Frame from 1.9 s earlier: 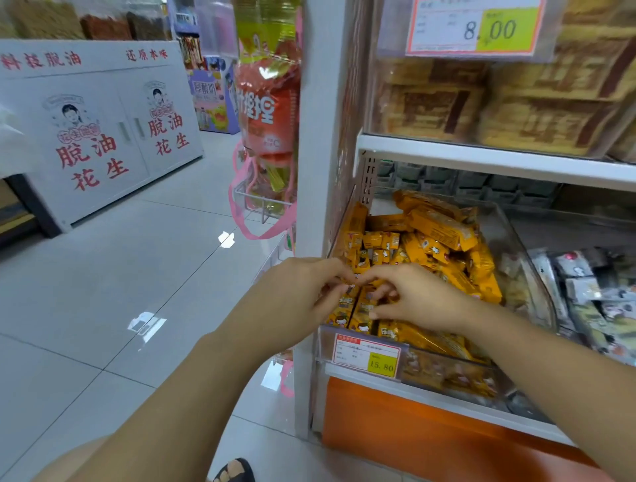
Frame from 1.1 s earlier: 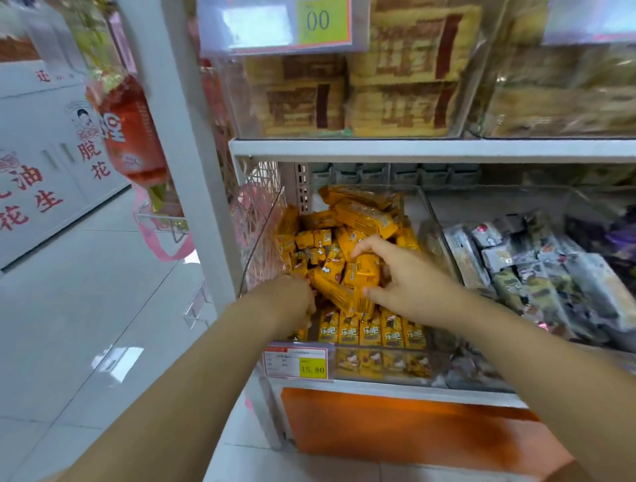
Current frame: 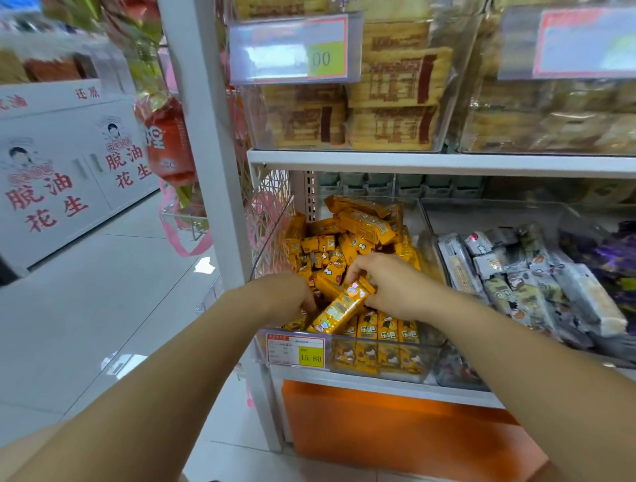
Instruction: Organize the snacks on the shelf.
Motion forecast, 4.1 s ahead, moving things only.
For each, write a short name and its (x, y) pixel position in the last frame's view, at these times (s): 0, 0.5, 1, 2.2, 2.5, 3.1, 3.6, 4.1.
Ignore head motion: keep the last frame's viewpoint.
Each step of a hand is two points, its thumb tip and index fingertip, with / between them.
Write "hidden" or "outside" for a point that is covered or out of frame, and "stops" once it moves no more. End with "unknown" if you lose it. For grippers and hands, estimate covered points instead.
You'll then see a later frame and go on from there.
orange snack packet: (341, 306) (339, 302) (323, 318) hidden hidden hidden hidden hidden
left hand: (296, 308)/(312, 315) (290, 305)/(301, 314) (305, 304)/(333, 295) (348, 311)/(345, 296) (347, 298)/(348, 264) (343, 306)/(359, 287) (373, 280)/(380, 252) (361, 267)/(366, 258)
right hand: (365, 297)/(341, 281) (364, 287)/(342, 274) (336, 304)/(332, 313) (329, 278)/(339, 271) (351, 280)/(338, 261) (380, 270)/(357, 262) (393, 281)/(373, 259) (394, 294)/(383, 278)

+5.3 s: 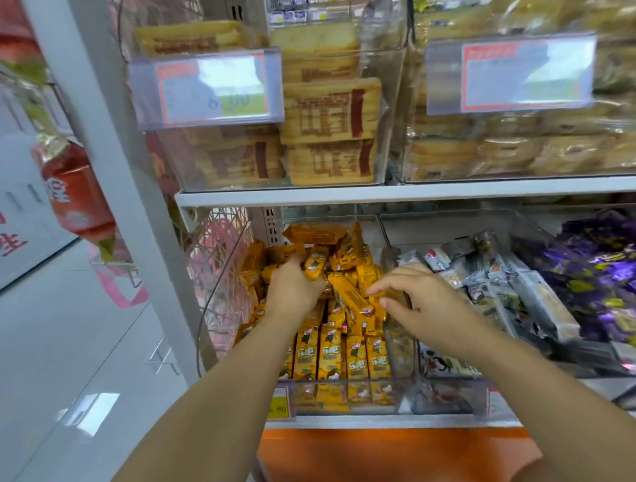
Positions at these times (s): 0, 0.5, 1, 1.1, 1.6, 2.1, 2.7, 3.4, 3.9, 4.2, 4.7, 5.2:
orange snack packet: (316, 262) (315, 281) (352, 353) stops
orange snack packet: (351, 296) (351, 296) (351, 296) (351, 296) (366, 305) (379, 307) (374, 356) stops
orange snack packet: hidden hidden hidden hidden hidden hidden (378, 288) (363, 269) (275, 303) (215, 351) (239, 361) hidden
left hand: (325, 273)/(310, 255) (303, 279)/(302, 268) (355, 326)/(349, 325) (343, 330)/(337, 325) (350, 305)/(370, 278) (385, 301)/(369, 272) (371, 284)/(377, 250) (336, 299)/(351, 295) (227, 320)/(243, 305) (195, 334)/(214, 324) (237, 332)/(260, 322) (246, 343)/(280, 330)
right hand: (375, 295)/(359, 289) (376, 291)/(359, 282) (393, 286)/(378, 278) (393, 290)/(379, 281) (389, 291)/(375, 280) (391, 290)/(376, 276) (394, 285)/(379, 272) (378, 282)/(378, 236) (288, 288)/(288, 262) (233, 329)/(235, 305) (285, 312)/(273, 296) (287, 323)/(265, 300)

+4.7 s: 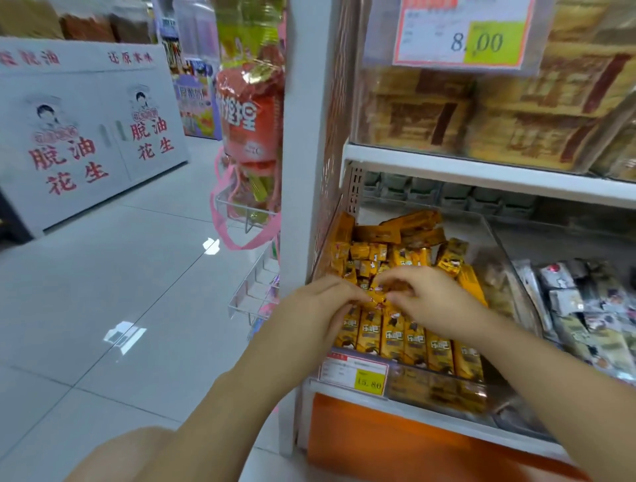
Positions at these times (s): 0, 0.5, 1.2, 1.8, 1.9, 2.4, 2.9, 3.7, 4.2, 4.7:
orange snack packet: hidden (394, 298) (402, 337) (402, 337) (402, 337) (402, 337) (402, 337) (402, 337) hidden hidden
orange snack packet: hidden hidden (392, 270) (393, 280) (398, 278) (398, 297) (382, 330) stops
left hand: (352, 299)/(372, 294) (343, 312)/(372, 308) (362, 316)/(377, 299) (360, 323)/(377, 305) (359, 324)/(375, 306) (358, 320)/(371, 301) (361, 306)/(389, 271) (384, 315)/(390, 279) (401, 306)/(402, 301) (415, 315)/(424, 295)
right hand: (382, 291)/(368, 272) (388, 303)/(367, 275) (393, 291)/(370, 273) (381, 289)/(379, 267) (385, 281)/(386, 260) (384, 324)/(383, 280) (395, 315)/(381, 266) (459, 270)/(437, 237) (409, 333)/(394, 301) (459, 281)/(445, 265)

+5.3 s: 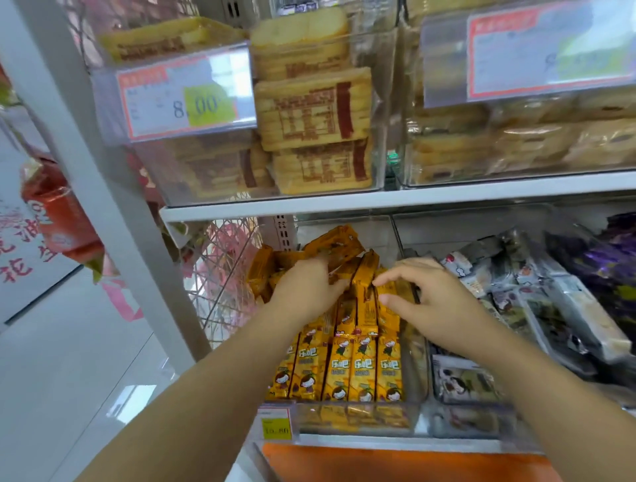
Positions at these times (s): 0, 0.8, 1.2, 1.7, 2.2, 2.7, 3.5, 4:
orange snack packet: (343, 273) (337, 289) (352, 302) (338, 365) (330, 369) stops
orange snack packet: hidden hidden (371, 273) (371, 273) (368, 271) (367, 310) (368, 355) (357, 373)
left hand: (348, 277)/(336, 257) (315, 291)/(317, 263) (321, 314)/(337, 283) (350, 325)/(359, 319) (368, 278)/(354, 257) (361, 298)/(363, 277) (384, 320)/(374, 309) (373, 344)/(379, 336)
right hand: (377, 293)/(367, 284) (377, 300)/(373, 294) (373, 336)/(365, 297) (389, 295)/(384, 281) (392, 294)/(385, 282) (390, 294)/(383, 283) (387, 295)/(382, 288) (388, 297)/(382, 290)

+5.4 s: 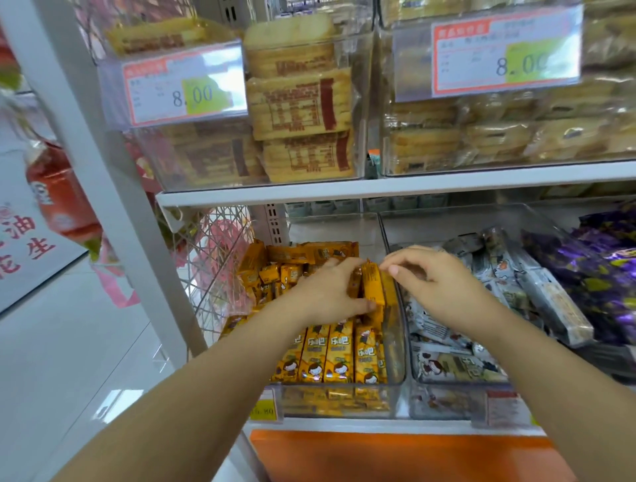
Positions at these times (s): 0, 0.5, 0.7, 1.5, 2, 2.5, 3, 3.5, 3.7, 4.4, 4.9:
orange snack packet: (373, 290) (356, 276) (360, 293) (366, 347) (357, 354) (357, 354) (357, 354) hidden hidden hidden hidden
bunch of orange snack packets: hidden hidden hidden hidden (284, 253) (282, 266) (297, 274) (335, 344) (345, 342) (351, 341) (351, 341)
left hand: (378, 301)/(369, 256) (344, 280)/(357, 270) (351, 313)/(361, 292) (372, 350)/(377, 308) (255, 317)/(269, 296) (234, 320)/(247, 299) (239, 312)/(247, 280) (306, 347)/(318, 311) (324, 350)/(328, 313) (216, 340)/(233, 328) (223, 332)/(241, 307)
right hand: (388, 265)/(373, 267) (384, 271)/(369, 264) (369, 285)/(359, 262) (368, 295)/(356, 279) (297, 289)/(287, 272) (274, 281)/(271, 256) (299, 299)/(297, 266) (317, 370)/(308, 308) (338, 364)/(311, 302) (277, 297)/(251, 295) (276, 298)/(249, 298)

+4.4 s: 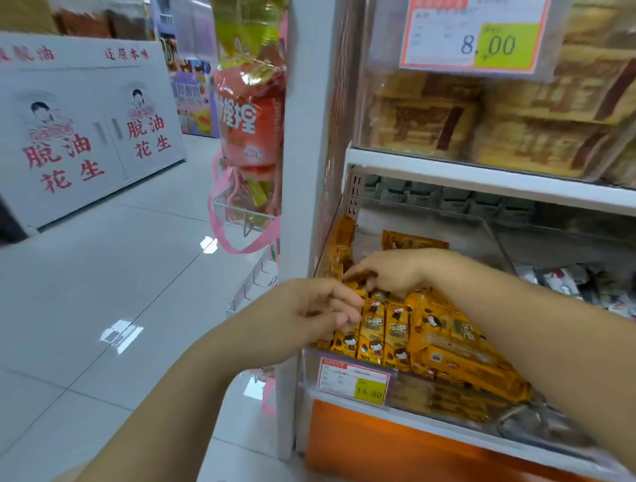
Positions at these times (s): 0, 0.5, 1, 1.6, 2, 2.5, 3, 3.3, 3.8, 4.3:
orange snack packet: hidden hidden hidden (402, 249) (371, 246) (380, 247) (388, 253) (400, 236) (368, 257) (348, 264)
left hand: (344, 313)/(367, 305) (358, 307)/(380, 286) (361, 303)/(379, 279) (385, 260)/(393, 234) (367, 275)/(384, 258) (372, 269)/(377, 267) (375, 266)/(370, 256) (373, 250)/(377, 244) (352, 299)/(375, 290) (354, 295)/(371, 289)
right hand: (371, 281)/(339, 272) (367, 281)/(334, 274) (365, 274)/(357, 260) (447, 268)/(428, 244) (367, 269)/(359, 244) (379, 262)/(372, 241) (422, 275)/(415, 261) (394, 243)/(395, 214) (364, 239)/(372, 219) (359, 264)/(358, 239)

